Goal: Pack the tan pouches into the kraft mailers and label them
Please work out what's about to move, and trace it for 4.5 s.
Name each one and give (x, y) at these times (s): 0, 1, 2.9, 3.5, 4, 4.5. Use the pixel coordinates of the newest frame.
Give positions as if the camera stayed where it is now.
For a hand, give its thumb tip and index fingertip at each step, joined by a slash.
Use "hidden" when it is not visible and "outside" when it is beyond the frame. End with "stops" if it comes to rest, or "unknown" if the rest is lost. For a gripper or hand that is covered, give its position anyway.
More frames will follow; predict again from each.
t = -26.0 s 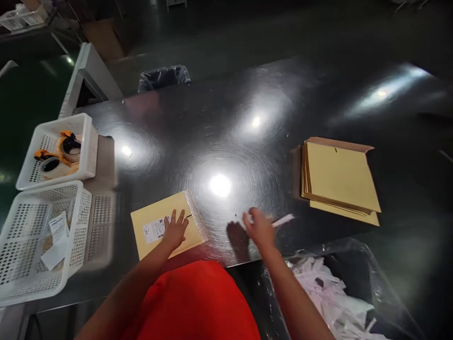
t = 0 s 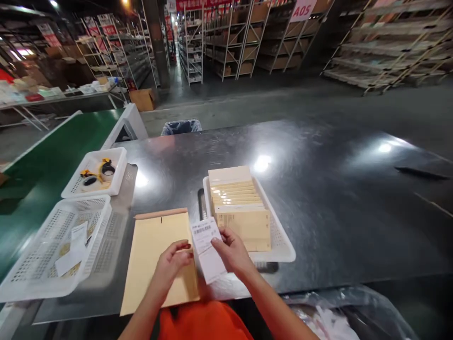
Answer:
long folded shipping label: (209, 249) outside (62, 327) (93, 306) (95, 293) (86, 282)
left hand: (186, 252)/(187, 244) outside (98, 256)/(100, 248) (73, 317)/(85, 321) outside (61, 317)/(82, 306)

